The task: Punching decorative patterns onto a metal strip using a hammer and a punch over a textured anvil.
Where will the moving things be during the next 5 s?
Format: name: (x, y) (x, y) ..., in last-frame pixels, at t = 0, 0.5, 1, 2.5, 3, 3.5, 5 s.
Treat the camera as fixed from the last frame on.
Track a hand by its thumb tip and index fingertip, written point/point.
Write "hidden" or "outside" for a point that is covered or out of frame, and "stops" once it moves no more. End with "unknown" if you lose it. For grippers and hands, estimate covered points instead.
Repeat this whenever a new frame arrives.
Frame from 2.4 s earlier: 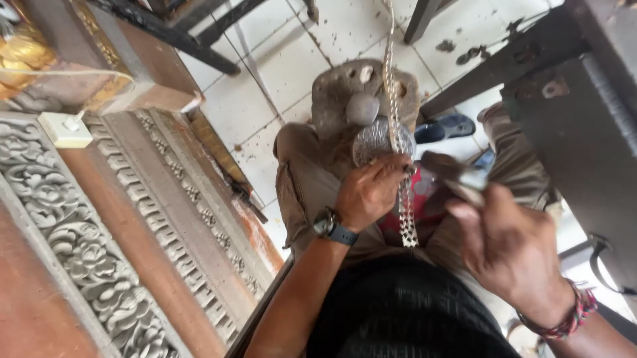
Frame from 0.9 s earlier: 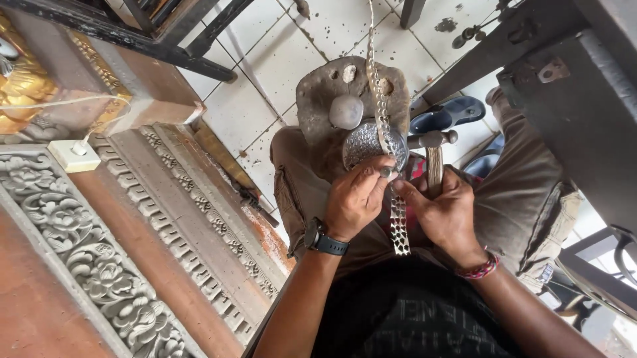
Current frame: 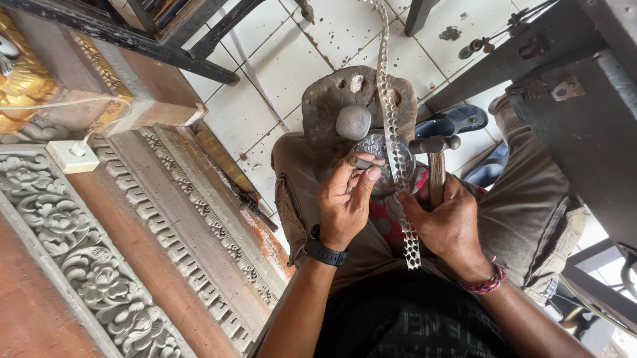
ball-peen hammer with wooden handle: (436, 167) (433, 165) (435, 172) (520, 223) (412, 199) (450, 189) (491, 174)
small steel punch: (362, 163) (386, 177) (399, 189) (392, 185) (391, 186) (390, 187) (382, 209)
long perforated silver strip: (395, 154) (393, 151) (394, 151) (390, 158) (389, 156) (390, 163) (430, 200)
left hand: (372, 168)/(373, 156) (397, 182)/(395, 172) (402, 187)/(407, 181) (397, 192)/(398, 181) (393, 193)/(394, 183) (397, 191)/(397, 182) (405, 192)/(388, 212)
right hand: (407, 195)/(426, 200) (407, 196)/(424, 200) (410, 194)/(428, 203) (488, 255)/(501, 237) (422, 228)/(440, 239) (432, 203)/(456, 218) (449, 232)/(472, 227)

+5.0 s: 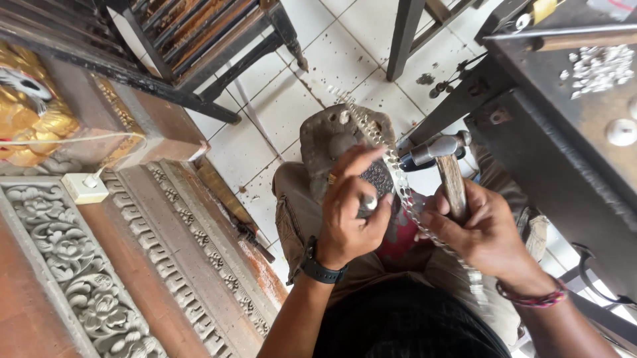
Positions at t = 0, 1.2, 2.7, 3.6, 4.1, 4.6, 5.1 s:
ball-peen hammer with wooden handle: (449, 175) (505, 175) (515, 217) (506, 209) (509, 210) (507, 212) (495, 217)
small steel punch: (367, 203) (368, 250) (363, 253) (343, 211) (350, 234) (379, 266) (384, 276)
long perforated silver strip: (406, 199) (422, 224) (421, 225) (413, 220) (418, 222) stops
left hand: (385, 189)/(372, 204) (423, 246)/(383, 268) (401, 228)/(372, 264) (395, 219)/(366, 238) (399, 221)/(373, 246) (407, 229)/(388, 256) (407, 227)/(388, 260)
right hand: (423, 223)/(439, 217) (435, 225)/(475, 231) (427, 228)/(447, 233) (422, 228)/(447, 229) (426, 228)/(462, 248) (426, 228)/(459, 248) (423, 228)/(455, 248)

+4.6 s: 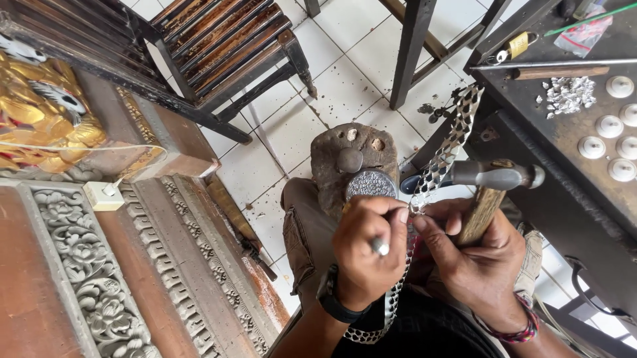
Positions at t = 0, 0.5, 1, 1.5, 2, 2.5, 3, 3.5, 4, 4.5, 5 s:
ball-peen hammer with wooden handle: (487, 202) (477, 207) (485, 199) (499, 207) (547, 245) (563, 250) (559, 252) (555, 252) (581, 257) hidden hidden
small steel punch: (378, 246) (383, 253) (354, 216) (350, 196) (457, 136) (575, 70) (579, 69) (574, 66) (388, 137) (362, 212) (369, 219)
long perforated silver strip: (415, 209) (413, 207) (414, 209) (425, 211) (479, 228) (501, 236) (494, 239) (490, 239) (503, 230) (504, 264) (489, 259)
left hand: (402, 213)/(386, 238) (402, 212)/(386, 240) (398, 207)/(374, 230) (390, 193)/(364, 214) (527, 118)/(519, 123) (603, 76)/(577, 91) (606, 76)/(568, 90) (601, 72)/(588, 88) (422, 134)/(405, 147) (361, 210)/(362, 205) (362, 201)/(368, 206)
right hand: (419, 219)/(447, 234) (417, 219)/(444, 235) (420, 217)/(452, 232) (432, 227)/(462, 240) (481, 250)/(517, 268) (503, 260)/(550, 278) (497, 262)/(545, 280) (495, 261)/(540, 279) (511, 241)/(550, 256) (531, 261)/(532, 249) (507, 259)/(517, 253)

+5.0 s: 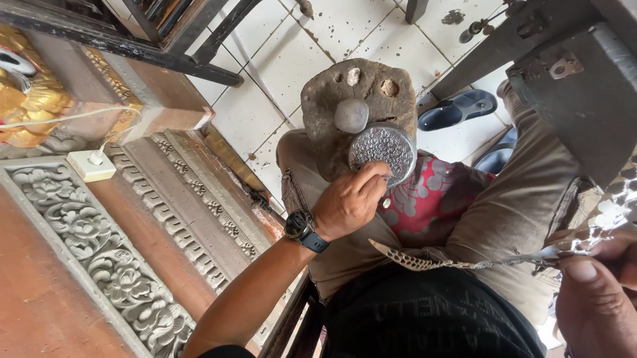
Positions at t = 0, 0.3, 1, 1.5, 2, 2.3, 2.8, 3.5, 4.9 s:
ball-peen hammer with wooden handle: hidden hidden hidden hidden hidden (631, 308) outside (635, 303) outside
small steel punch: (384, 201) (387, 202) (359, 166) (370, 168) (370, 158) (380, 173) (384, 177) (397, 190) (391, 192)
left hand: (375, 178)/(382, 183) (383, 178)/(381, 187) (363, 169)/(370, 167) (362, 152)/(375, 155) (383, 168)/(384, 157) (391, 180)/(392, 169) (393, 184)/(393, 172) (396, 190)/(402, 180) (395, 183)/(391, 182)
right hand: (576, 261)/(591, 250) (581, 263)/(604, 255) (579, 269)/(626, 275) (567, 267)/(591, 259) (571, 274)/(613, 281) (572, 273)/(614, 281) (574, 274)/(623, 282) (565, 273)/(614, 283) (566, 270)/(614, 279)

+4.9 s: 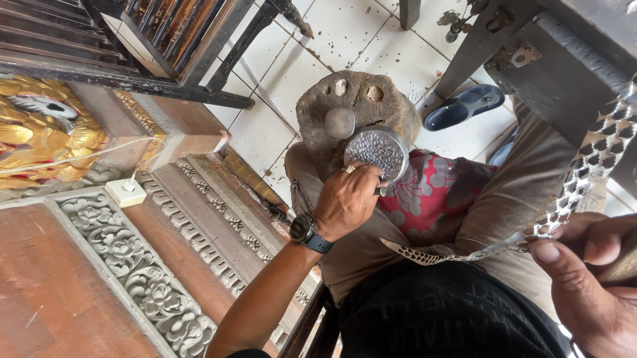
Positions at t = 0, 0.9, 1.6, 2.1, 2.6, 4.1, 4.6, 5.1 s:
ball-peen hammer with wooden handle: (621, 268) (595, 192) (634, 268) outside outside outside outside outside
small steel punch: (380, 189) (377, 186) outside outside (627, 102) (413, 292) (275, 288) (462, 195)
long perforated silver strip: (530, 236) (493, 208) (545, 250) (579, 257) (620, 244) (527, 295) outside outside
left hand: (384, 180)/(380, 179) (425, 184)/(395, 193) outside outside outside/(633, 140) (479, 288)/(446, 316) (290, 254)/(299, 270) (464, 200)/(458, 202)
right hand: (546, 246)/(593, 250) (498, 222)/(537, 232) (544, 277)/(594, 299) (581, 282)/(626, 304) (627, 264)/outside (535, 296)/(604, 312) outside outside

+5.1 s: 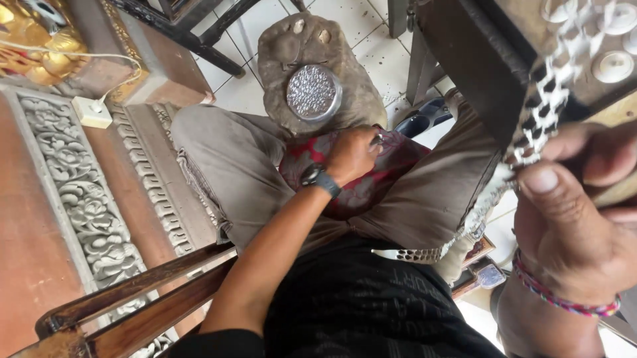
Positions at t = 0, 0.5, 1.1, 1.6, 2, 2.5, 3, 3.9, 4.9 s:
ball-peen hammer with wooden handle: (612, 194) (587, 170) (554, 140) (521, 141) (524, 143) (520, 140) (515, 138) (489, 154) (483, 80)
small steel punch: (376, 141) (387, 142) hidden hidden hidden hidden hidden outside (317, 55)
long perforated silver strip: (510, 171) (523, 195) (430, 159) (407, 152) (411, 153) (407, 151) (407, 148) (378, 158) (378, 92)
left hand: (378, 147)/(372, 147) (372, 145)/(378, 147) (378, 136)/(382, 136) (382, 133)/(382, 135) (379, 132)/(382, 131) (380, 134)/(378, 126) (373, 135)/(374, 126) outside (360, 61)/(372, 51)
right hand: (537, 171)/(600, 167) (541, 198)/(590, 202) (436, 176)/(480, 182) (413, 168)/(453, 180) (415, 169)/(454, 181) (416, 168)/(453, 178) (413, 166)/(453, 174) (385, 177)/(432, 190) (388, 119)/(425, 128)

